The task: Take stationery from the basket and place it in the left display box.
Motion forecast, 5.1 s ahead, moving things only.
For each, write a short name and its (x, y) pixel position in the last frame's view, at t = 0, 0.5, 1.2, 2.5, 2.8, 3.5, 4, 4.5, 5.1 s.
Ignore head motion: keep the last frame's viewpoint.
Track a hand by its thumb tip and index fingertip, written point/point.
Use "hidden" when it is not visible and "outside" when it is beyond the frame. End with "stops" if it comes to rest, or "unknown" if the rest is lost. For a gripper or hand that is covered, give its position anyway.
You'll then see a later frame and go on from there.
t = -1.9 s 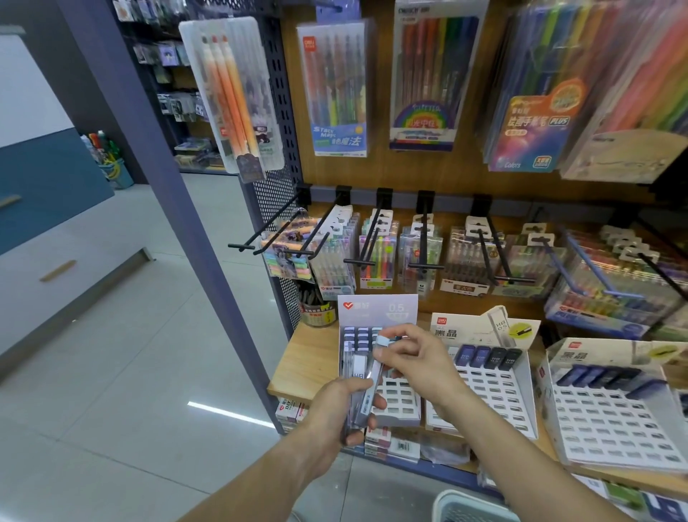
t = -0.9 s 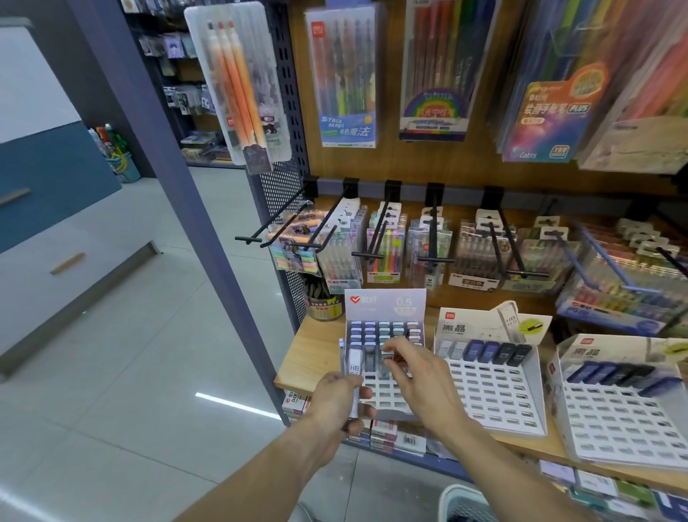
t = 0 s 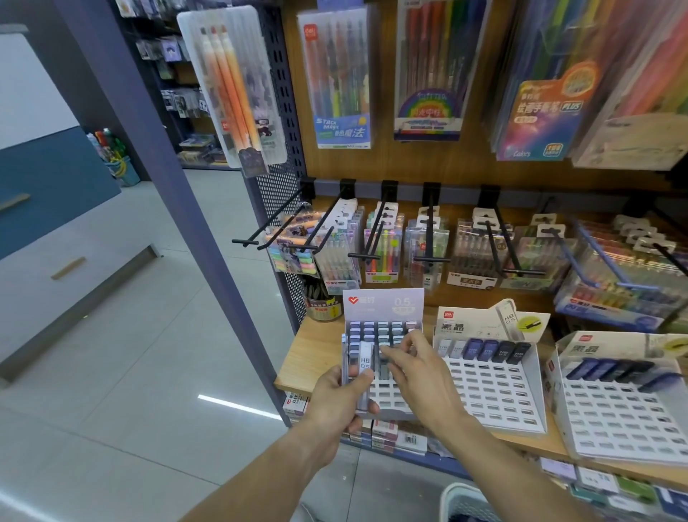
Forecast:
lead refill case with pale pink cap: (364, 371) (409, 375) (444, 350) hidden hidden hidden hidden (405, 353) (405, 353)
lead refill case with lavender cap: (345, 361) (377, 367) (405, 381) (390, 371) (373, 358) (367, 364) (369, 363) (363, 360) (363, 360)
left hand: (372, 370)/(367, 371) (401, 377)/(398, 386) (404, 377)/(422, 381) (375, 369)/(389, 361) (345, 377)/(357, 337) (348, 382)/(356, 338) (350, 383)/(356, 338) (382, 404)/(395, 371) outside
right hand: (393, 364)/(385, 352) (420, 370)/(427, 350) (455, 353)/(451, 346) (401, 349)/(404, 332) (377, 348)/(376, 339) (374, 370)/(371, 362) (374, 358)/(368, 352) (420, 399)/(421, 378) outside

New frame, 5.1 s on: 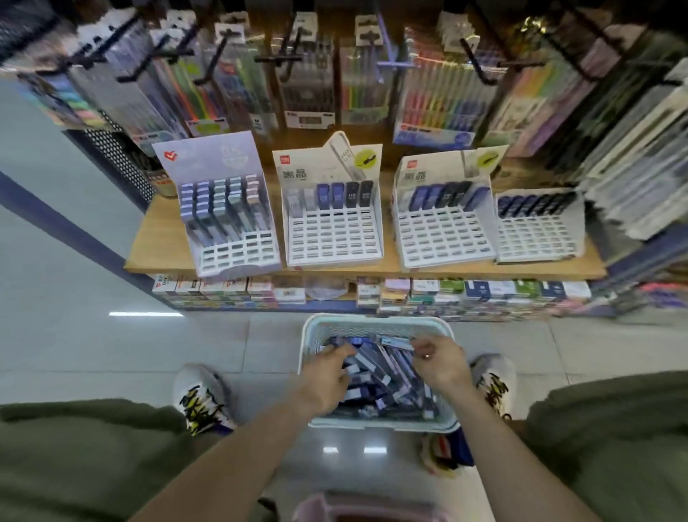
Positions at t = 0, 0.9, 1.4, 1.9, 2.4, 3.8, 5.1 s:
lead refill case with pale cap: hidden hidden hidden hidden (372, 328) (228, 208) (239, 220)
lead refill case with light blue label: hidden hidden hidden hidden (357, 300) (178, 247) (191, 241)
lead refill case with pale blue cap: hidden hidden hidden hidden (341, 303) (161, 224) (171, 227)
left hand: (348, 369)/(356, 348) (359, 378)/(365, 347) (352, 383)/(362, 358) (355, 370)/(360, 352) (369, 308)/(364, 323) (176, 238)/(191, 235) (198, 227)/(196, 229)
right hand: (417, 363)/(413, 351) (410, 356)/(400, 331) (404, 359)/(394, 341) (389, 349)/(390, 343) (367, 310)/(361, 313) (233, 202)/(224, 197) (251, 222)/(240, 207)

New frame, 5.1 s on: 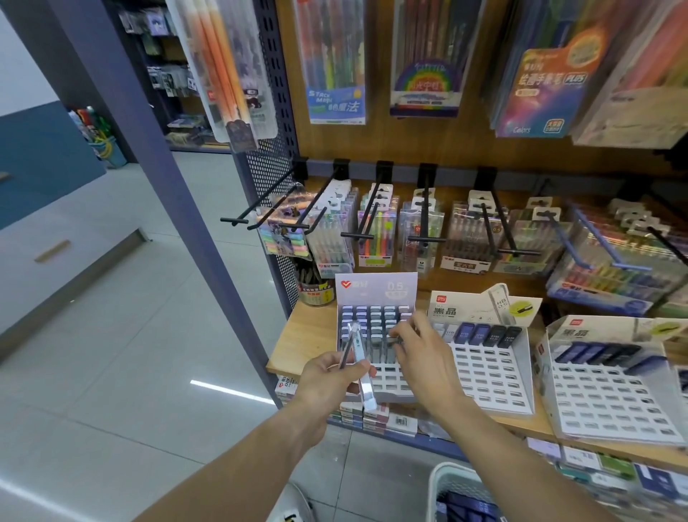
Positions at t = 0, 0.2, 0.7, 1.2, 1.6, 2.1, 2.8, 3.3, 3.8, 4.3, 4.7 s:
lead refill case with light blue label: (363, 369) (365, 362) (374, 366) (377, 364) (381, 353) (380, 348) (381, 354) stops
lead refill case with pale blue cap: (346, 351) (343, 345) (352, 344) (347, 327) (355, 331) (344, 340) (351, 351) (373, 356) (399, 349) (397, 353) (401, 360)
left hand: (371, 357)/(366, 356) (374, 355)/(365, 353) (389, 363)/(375, 357) (372, 341)/(369, 340) (374, 338)/(370, 341) (343, 353)/(352, 354) (356, 355)/(355, 342) (377, 365)/(372, 349) (365, 375)/(370, 333) (364, 384)/(376, 335) (366, 388)/(374, 336)
right hand: (401, 350)/(396, 335) (399, 344)/(393, 327) (394, 337)/(404, 322) (389, 351)/(390, 346) (389, 325)/(388, 312) (388, 338)/(386, 330) (389, 340)/(384, 333) (384, 332)/(382, 320) (407, 341)/(413, 328) (403, 348)/(404, 337) (405, 349)/(404, 336)

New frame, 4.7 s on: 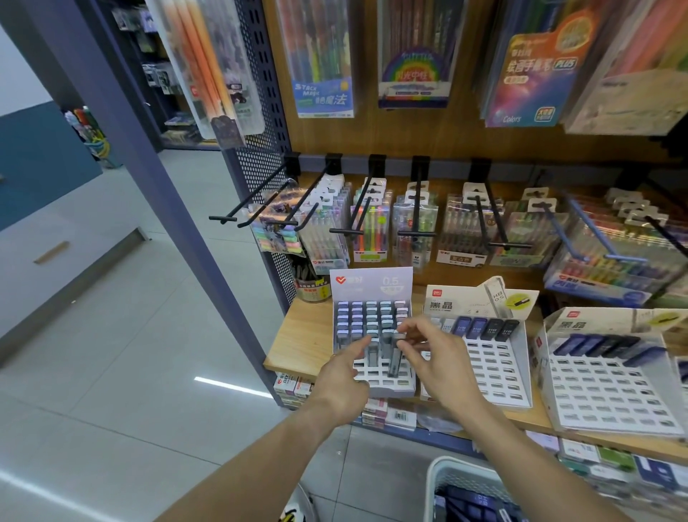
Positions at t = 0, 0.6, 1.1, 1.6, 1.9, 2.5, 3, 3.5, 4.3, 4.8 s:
lead refill case with light blue cap and label: hidden hidden hidden hidden hidden hidden hidden hidden outside (585, 488)
lead refill case with pale pink label: hidden hidden hidden hidden hidden hidden hidden hidden (505, 489) (499, 462)
left hand: (361, 384)/(369, 332) (360, 383)/(369, 331) (361, 378)/(371, 326) (449, 479)/(460, 447) outside outside outside/(507, 517) outside/(498, 520) (520, 492)/(532, 512) (510, 457)/(524, 476)
right hand: (399, 344)/(399, 332) (393, 348)/(392, 338) (397, 361)/(393, 336) (509, 506)/(515, 498) outside outside outside outside outside (584, 431)/(556, 422)

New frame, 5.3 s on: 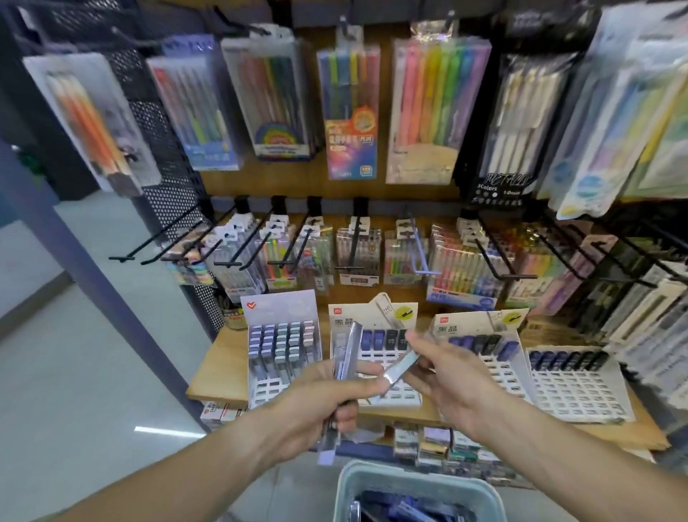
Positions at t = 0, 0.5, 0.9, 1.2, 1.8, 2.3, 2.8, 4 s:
lead refill case with light blue cap and label: (396, 372) (346, 346) (320, 372) (290, 357) (281, 363) (283, 366) (288, 366) hidden
lead refill case with pale pink label: (349, 355) (308, 333) (290, 354) (244, 367) (244, 382) (249, 385) (255, 379) (276, 371)
lead refill case with lavender cap and label: (329, 430) (316, 402) (285, 420) (255, 429) (257, 432) (254, 441) (249, 435) (242, 394)
left hand: (388, 389)/(384, 378) (346, 344)/(344, 343) (322, 374)/(319, 368) (275, 372)/(272, 367) (261, 384)/(263, 384) (256, 388)/(264, 380) (261, 388)/(261, 387) (276, 355)/(269, 352)
right hand: (403, 335)/(401, 342) (346, 352)/(343, 360) (317, 346)/(322, 327) (300, 344)/(301, 329) (287, 359)/(285, 349) (293, 360)/(292, 354) (287, 367)/(271, 352) (283, 362)/(284, 353)

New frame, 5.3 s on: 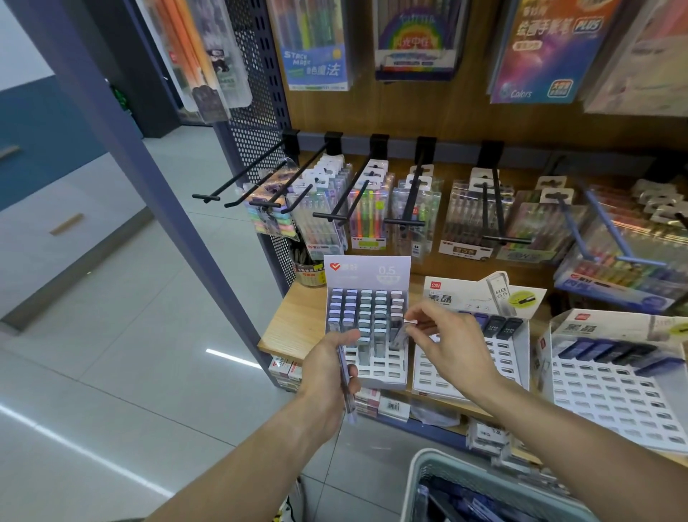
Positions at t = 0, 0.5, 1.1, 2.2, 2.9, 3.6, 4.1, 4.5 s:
lead refill case with lavender cap and label: (345, 377) (350, 364) (357, 320) (333, 336) (331, 336) (333, 338) (338, 337) hidden
left hand: (361, 341)/(361, 337) (343, 334)/(348, 330) (341, 339)/(339, 336) (321, 378)/(332, 330) (321, 376)/(328, 327) (322, 379)/(330, 328) (335, 351)/(339, 331) (447, 482)/(450, 467)
right hand: (408, 329)/(407, 321) (410, 340)/(395, 319) (374, 310)/(382, 294) (339, 329)/(335, 322) (332, 324)/(328, 314) (335, 328)/(332, 320) (364, 351)/(364, 334) outside

